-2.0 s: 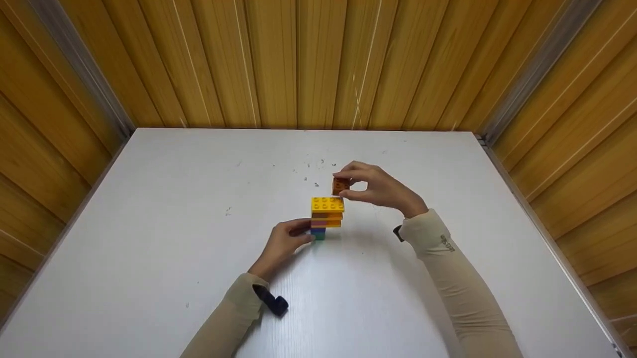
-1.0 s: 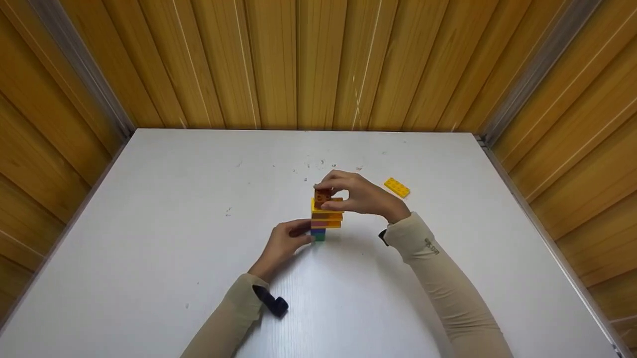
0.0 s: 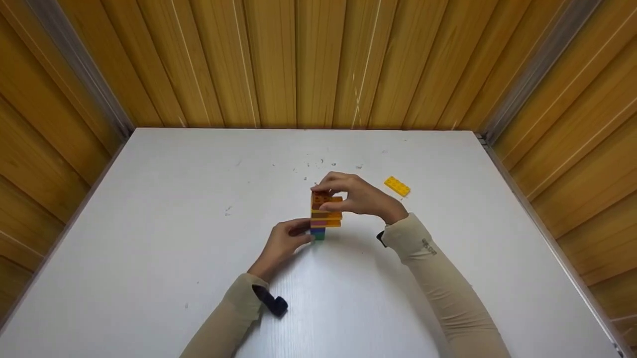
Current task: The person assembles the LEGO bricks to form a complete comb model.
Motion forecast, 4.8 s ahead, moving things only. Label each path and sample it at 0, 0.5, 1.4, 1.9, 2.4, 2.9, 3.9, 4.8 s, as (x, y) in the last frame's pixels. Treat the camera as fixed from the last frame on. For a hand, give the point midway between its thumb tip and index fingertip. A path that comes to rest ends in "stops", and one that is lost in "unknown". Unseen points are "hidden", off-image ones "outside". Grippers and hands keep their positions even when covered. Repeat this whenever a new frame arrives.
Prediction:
flat yellow LEGO plate: (397, 186) (397, 186) (397, 186) (397, 186) (397, 186) (395, 186) (387, 194) (369, 194)
right hand: (322, 204) (321, 203) (331, 194) (365, 174) (389, 176) (395, 185) (390, 199) (371, 198)

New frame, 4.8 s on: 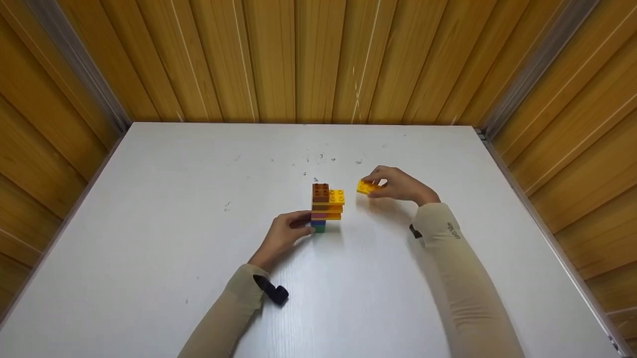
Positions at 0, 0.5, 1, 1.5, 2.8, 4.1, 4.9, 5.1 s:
flat yellow LEGO plate: (369, 188) (356, 182) (346, 179) (334, 183) (328, 187) stops
right hand: (371, 192) (356, 187) (346, 185) (335, 188) (329, 192) stops

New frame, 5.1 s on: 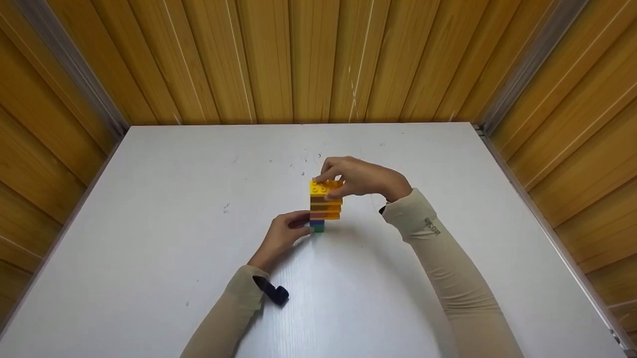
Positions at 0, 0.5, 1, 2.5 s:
brown square LEGO brick: (317, 199) (318, 193) (316, 177) (317, 164)
flat yellow LEGO plate: (325, 187) (326, 182) (323, 167) (322, 159)
multicolored LEGO comb assembly: (321, 210) (322, 206) (321, 197) (321, 187)
left hand: (318, 223) (319, 222) (318, 216) (320, 204)
right hand: (326, 193) (327, 187) (327, 173) (337, 181)

